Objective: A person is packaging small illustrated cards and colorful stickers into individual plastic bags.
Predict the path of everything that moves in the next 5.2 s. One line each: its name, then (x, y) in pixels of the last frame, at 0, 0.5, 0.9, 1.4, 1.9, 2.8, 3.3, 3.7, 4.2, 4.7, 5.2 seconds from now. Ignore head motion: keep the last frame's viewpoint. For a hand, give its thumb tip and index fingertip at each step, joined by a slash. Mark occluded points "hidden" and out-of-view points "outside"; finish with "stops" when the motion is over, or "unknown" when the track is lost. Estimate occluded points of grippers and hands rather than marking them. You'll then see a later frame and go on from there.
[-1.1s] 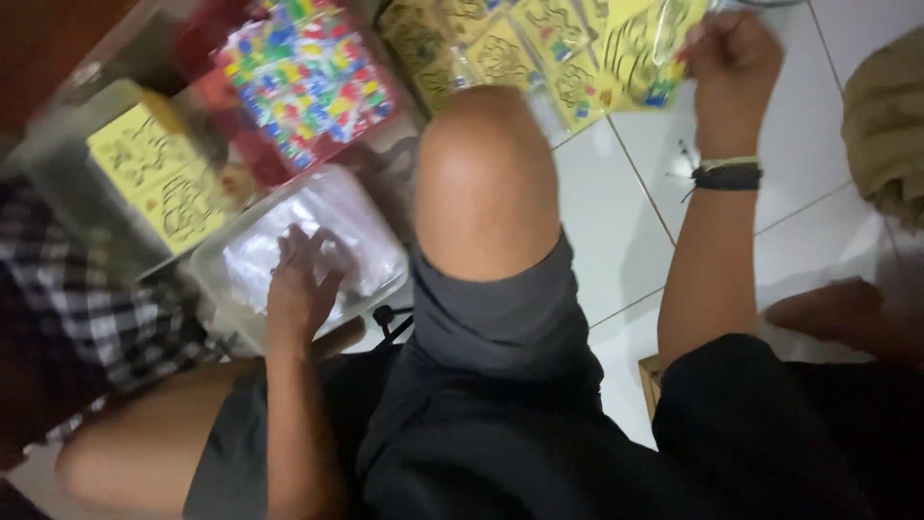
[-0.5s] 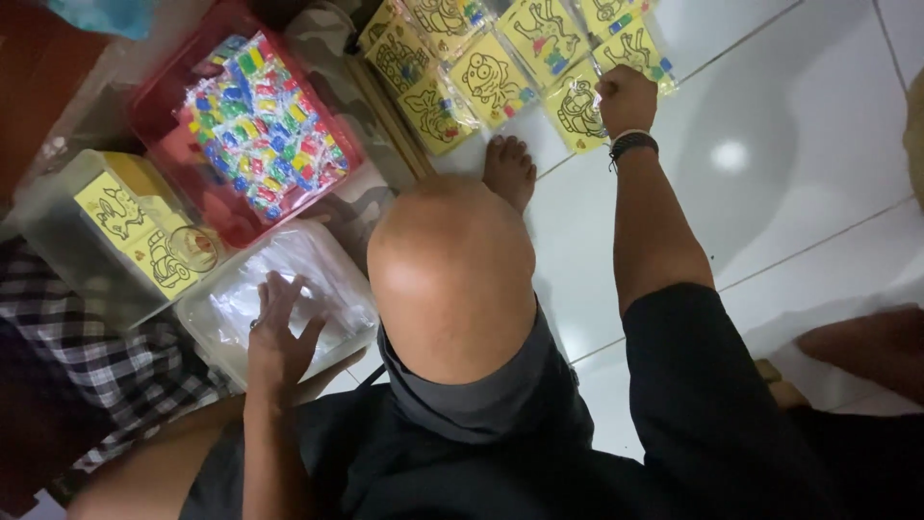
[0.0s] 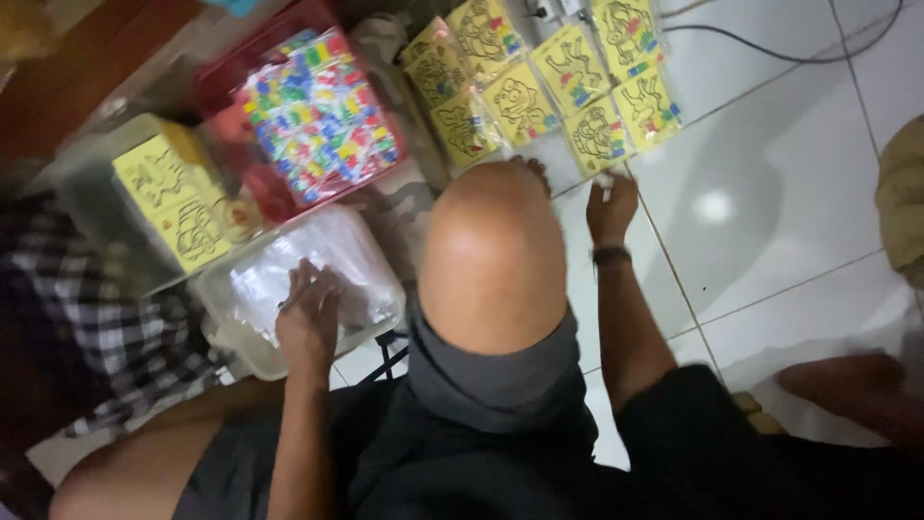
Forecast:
small clear plastic bag: hidden hidden (268, 298) (239, 267) (259, 283) (261, 273) (266, 271) (280, 287) (265, 297) (251, 288) (234, 288)
yellow card with car drawing: (192, 231) (192, 231) (192, 231) (192, 231) (192, 231) (192, 231) (192, 231) (192, 231) (103, 217) (130, 202) (178, 167)
left hand: (338, 291)/(333, 270) (309, 290)/(309, 283) (252, 307)/(244, 299) (218, 308)/(204, 304) (259, 310)/(239, 283) (249, 290)/(232, 273) (261, 290)/(254, 269) (271, 294)/(263, 273) (246, 304)/(262, 286) (246, 306)/(250, 292) (210, 291)/(197, 272)
right hand: (598, 181)/(604, 169) (650, 137)/(640, 134) (266, 247)/(272, 222) (289, 232)/(290, 217) (258, 259)/(253, 244) (266, 263)/(267, 244) (134, 244)/(108, 240) (121, 222)/(60, 231) (103, 249)/(51, 235) (78, 219)/(77, 212) (161, 196)/(164, 188)

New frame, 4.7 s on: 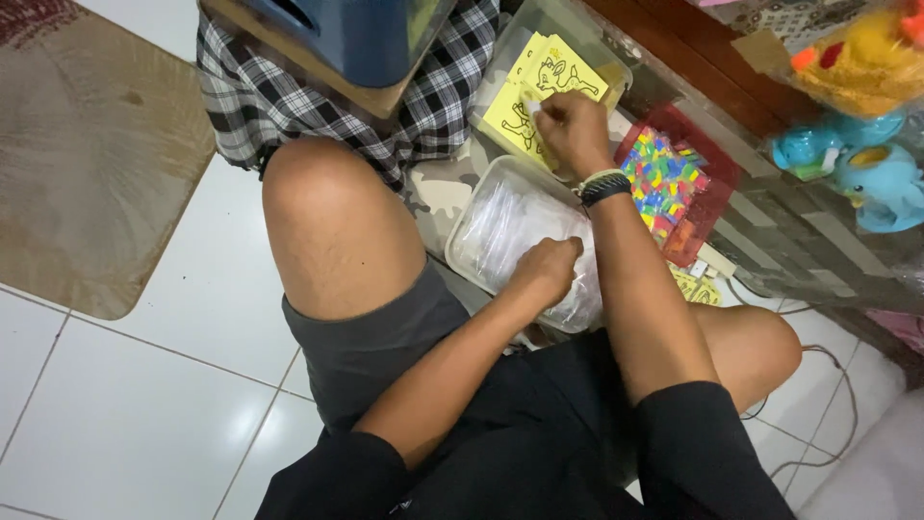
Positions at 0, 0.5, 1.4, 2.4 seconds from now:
small clear plastic bag: (580, 266) (596, 262) (611, 271) (626, 278)
yellow card with car drawing: (546, 134) (679, 191) (674, 197) (657, 215)
left hand: (561, 269)/(569, 264) (583, 248)/(587, 229) (589, 265)/(589, 245) (589, 261)/(598, 251)
right hand: (544, 119)/(545, 114) (711, 214)/(713, 211) (671, 234)/(755, 203) (671, 245)/(728, 206)

